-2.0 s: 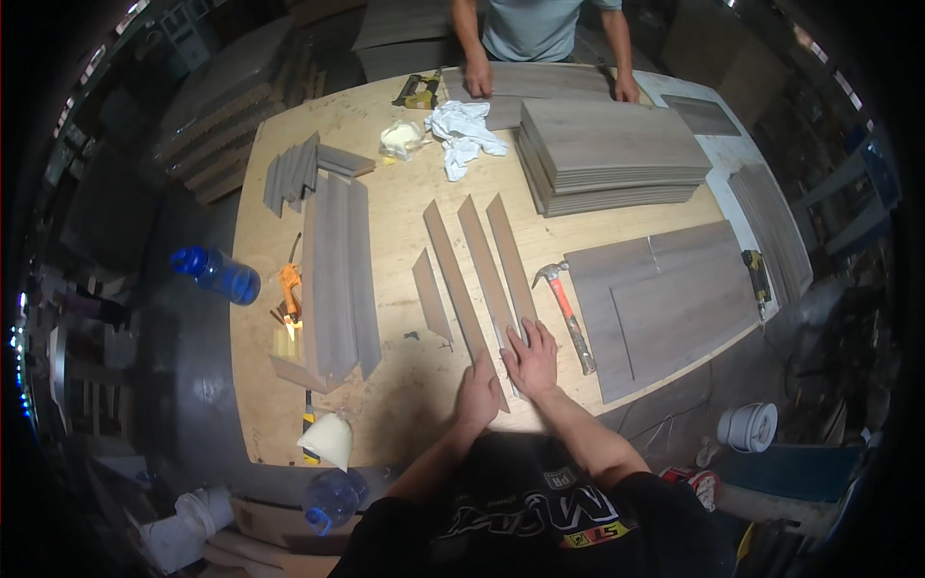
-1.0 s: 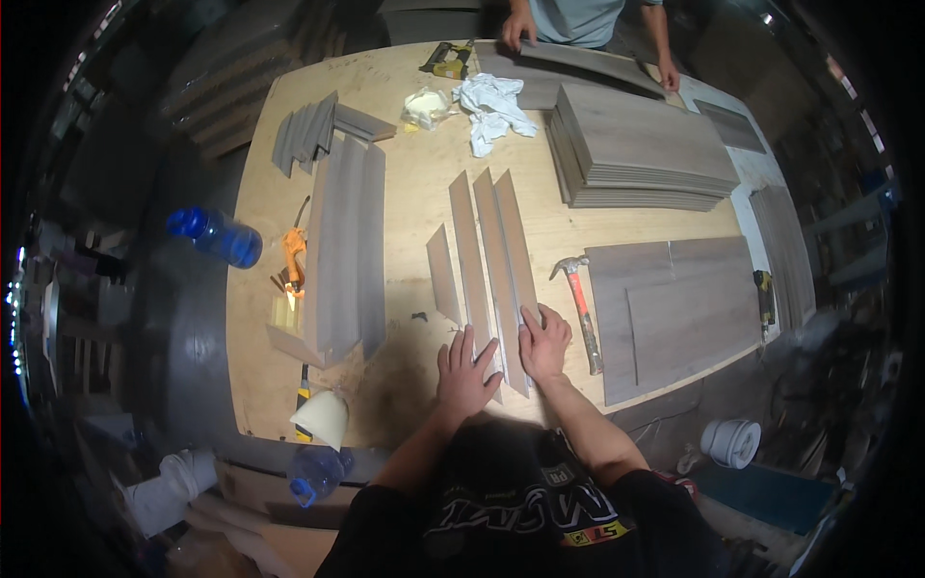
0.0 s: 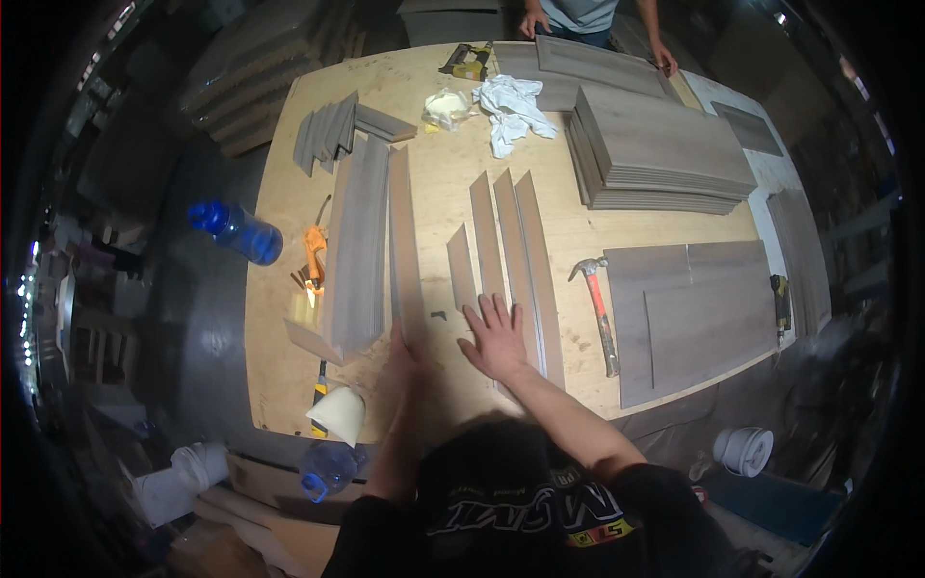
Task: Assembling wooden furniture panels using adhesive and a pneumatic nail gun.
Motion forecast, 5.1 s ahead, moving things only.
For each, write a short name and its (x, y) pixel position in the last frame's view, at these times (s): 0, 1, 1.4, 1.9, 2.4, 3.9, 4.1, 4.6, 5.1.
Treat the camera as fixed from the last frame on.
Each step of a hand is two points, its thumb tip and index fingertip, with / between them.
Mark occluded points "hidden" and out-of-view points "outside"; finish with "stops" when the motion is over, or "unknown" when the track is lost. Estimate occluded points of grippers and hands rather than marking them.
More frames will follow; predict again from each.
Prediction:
bag of cream-colored glue: (338, 413) (338, 413) (338, 413) (338, 413) (338, 413) (563, 287) (581, 228) (561, 183) (562, 185)
long mitered wood strip: (490, 269) (490, 269) (490, 283) (508, 280) stops
long mitered wood strip: (405, 249) (467, 281) (463, 278) (488, 278) stops
short mitered wood strip: (461, 270) (430, 339) (420, 356) stops
left hand: (415, 338)/(402, 315) (460, 370)/(449, 347) (490, 347)/(472, 319) (510, 353)/(496, 322) (456, 388)/(433, 371) (448, 376)/(432, 349) (425, 385)/(404, 365) (425, 393)/(401, 377) (425, 392)/(403, 376)
right hand: (463, 342)/(469, 308) (499, 358)/(505, 325) (517, 340)/(530, 307) (528, 341)/(541, 308) (555, 350)/(568, 318) (577, 275)/(552, 265) (589, 219)/(582, 216) (559, 176)/(566, 177) (560, 182)/(570, 183)

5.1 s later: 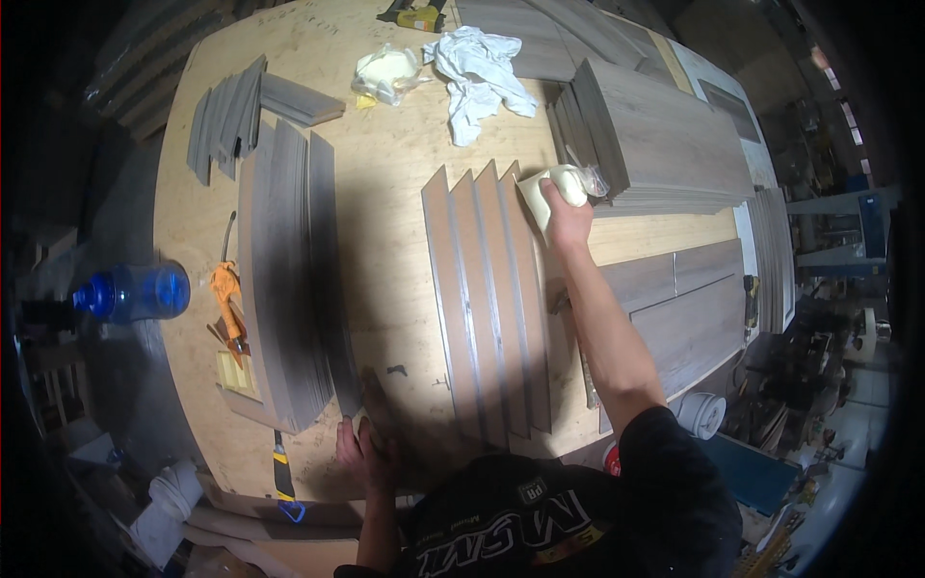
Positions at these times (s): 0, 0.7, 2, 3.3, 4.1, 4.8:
bag of cream-colored glue: (552, 194) (564, 266) (571, 424) (523, 187) (547, 304) (556, 414)
right hand: (545, 181)/(553, 178) (556, 256)/(564, 248) (563, 422)/(572, 413) (512, 175)/(525, 172) (540, 299)/(548, 289) (544, 415)/(560, 396)

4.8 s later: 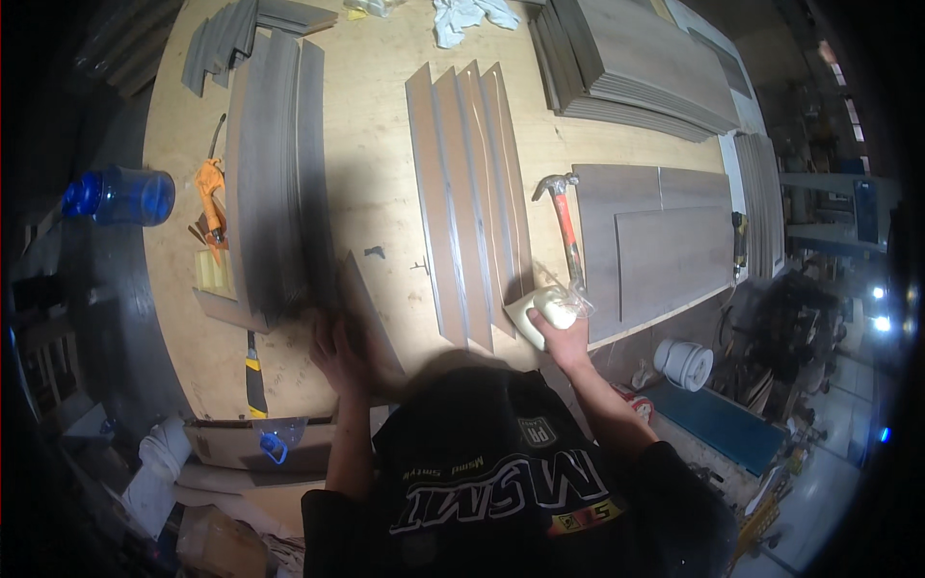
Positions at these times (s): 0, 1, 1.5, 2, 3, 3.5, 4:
bag of cream-colored glue: (542, 314) (524, 130) (513, 100) (490, 89) (501, 175) (515, 274) (521, 337)
right hand: (529, 312)/(545, 297) (526, 121)/(530, 117) (502, 93)/(512, 92) (489, 77)/(495, 80) (492, 167)/(502, 165) (505, 272)/(517, 257) (507, 341)/(519, 324)

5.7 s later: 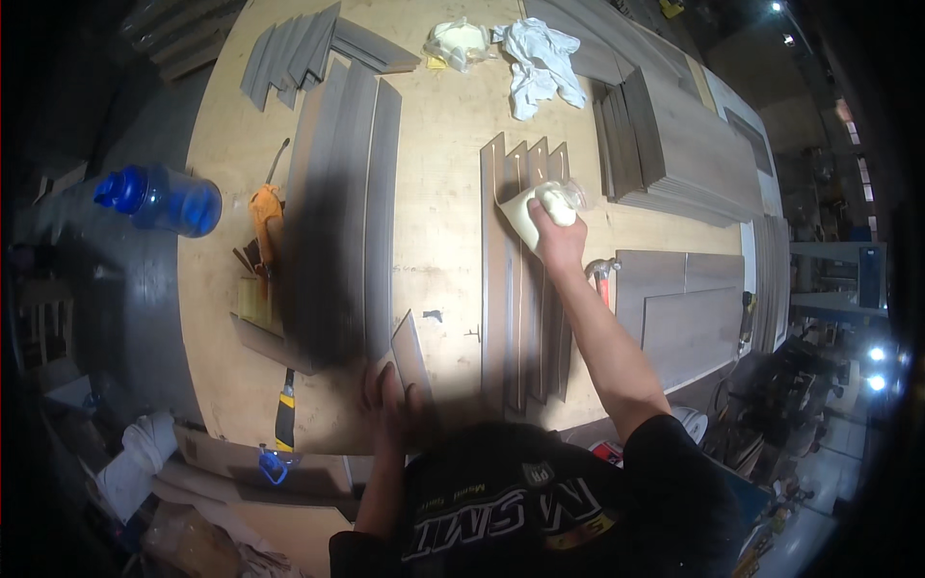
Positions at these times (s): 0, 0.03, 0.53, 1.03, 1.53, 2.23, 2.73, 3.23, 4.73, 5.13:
bag of cream-colored glue: (536, 211) (538, 217) (538, 319) (533, 393) (555, 403) (574, 413) (567, 434) (494, 459) (528, 376) (517, 351)
short mitered wood strip: (410, 360) (410, 360) (410, 360) (410, 360) (410, 360) (433, 376) (464, 393) stops
short mitered wood strip: (266, 342) (266, 342) (266, 342) (266, 342) (266, 342) (266, 342) (266, 342) (281, 341) (435, 363) (441, 366)
left hand: (411, 391)/(389, 370) (411, 390)/(389, 369) (410, 387)/(388, 364) (411, 384)/(390, 362) (409, 379)/(389, 358) (437, 402)/(417, 375) (319, 374)/(307, 359) (257, 344)/(265, 325) (450, 413)/(446, 381) (452, 411)/(450, 380)
right hand: (534, 199)/(539, 197) (534, 206)/(539, 204) (533, 317)/(537, 310) (523, 395)/(530, 382) (570, 398)/(548, 380) (603, 396)/(558, 390) (592, 419)/(552, 410) (519, 452)/(478, 433) (536, 376)/(535, 349) (514, 348)/(518, 334)

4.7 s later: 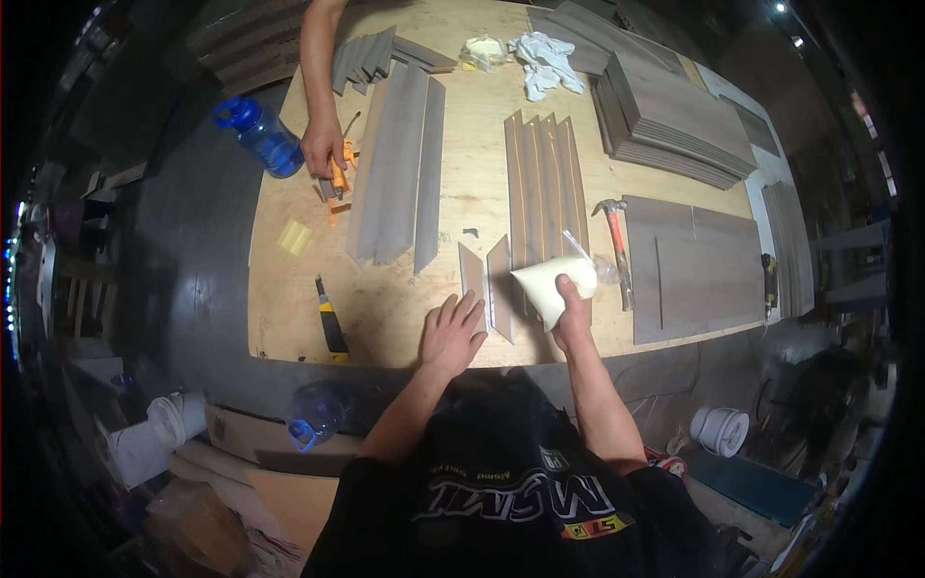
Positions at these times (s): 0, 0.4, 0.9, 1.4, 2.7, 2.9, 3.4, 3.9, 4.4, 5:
bag of cream-colored glue: (552, 286) (542, 265) (532, 254) (535, 293) (534, 264) (536, 271) (508, 256) (514, 290) (519, 338) (511, 268)
left hand: (484, 335)/(481, 302) (486, 330)/(484, 299) (446, 330)/(438, 302) unknown
right hand: (558, 278)/(557, 266) (538, 258)/(542, 254) (518, 250)/(529, 246) (521, 287)/(532, 282) (520, 263)/(530, 258) (522, 273)/(534, 266) (492, 255)/(505, 251) (498, 290)/(511, 281) (500, 341)/(515, 330) (496, 270)/(509, 261)

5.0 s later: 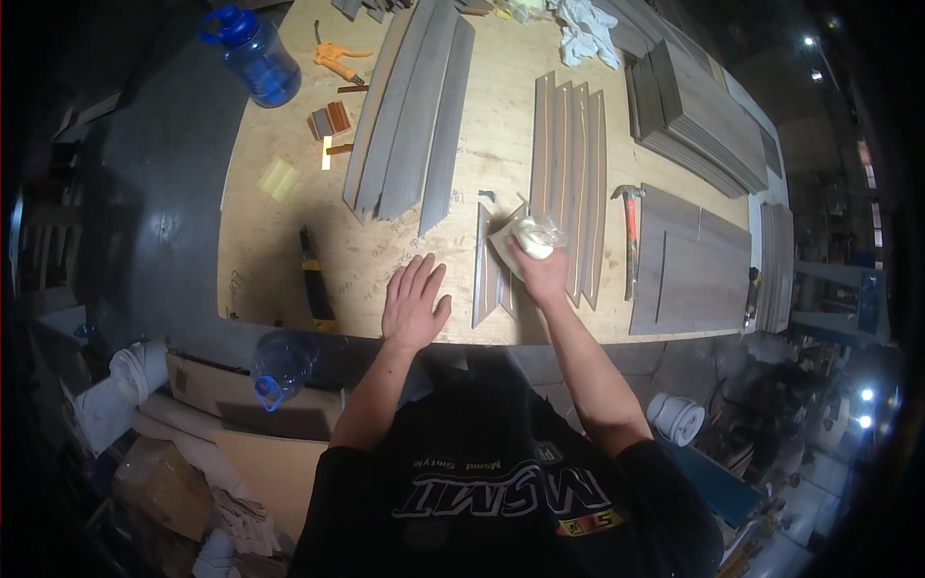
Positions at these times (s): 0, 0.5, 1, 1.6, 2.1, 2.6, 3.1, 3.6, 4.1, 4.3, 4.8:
bag of cream-colored glue: (525, 241) (527, 263) (574, 362) (607, 396) (631, 437) (665, 410) (667, 384) (619, 328) (612, 289) (599, 302) (608, 300)
bunch of short gray mitered strips: outside outside outside outside outside outside outside outside outside outside (394, 26)
left hand: (446, 299)/(441, 267) (445, 300)/(442, 268) (442, 299)/(440, 269) (510, 315)/(518, 301) (636, 383)/(638, 383) (662, 370)/(662, 364) (547, 316)/(543, 301) (422, 49)/(412, 36) (407, 5)/outside outside (385, 75)/(370, 61)
right hand: (509, 242)/(522, 233) (513, 260)/(526, 254) (607, 337)/(561, 311) (629, 397)/(614, 366) (639, 448)/(645, 419) (675, 410)/(674, 391) (680, 376)/(676, 361) (635, 319)/(624, 294) (630, 293)/(615, 261) (615, 299)/(599, 272) (626, 292)/(605, 265)

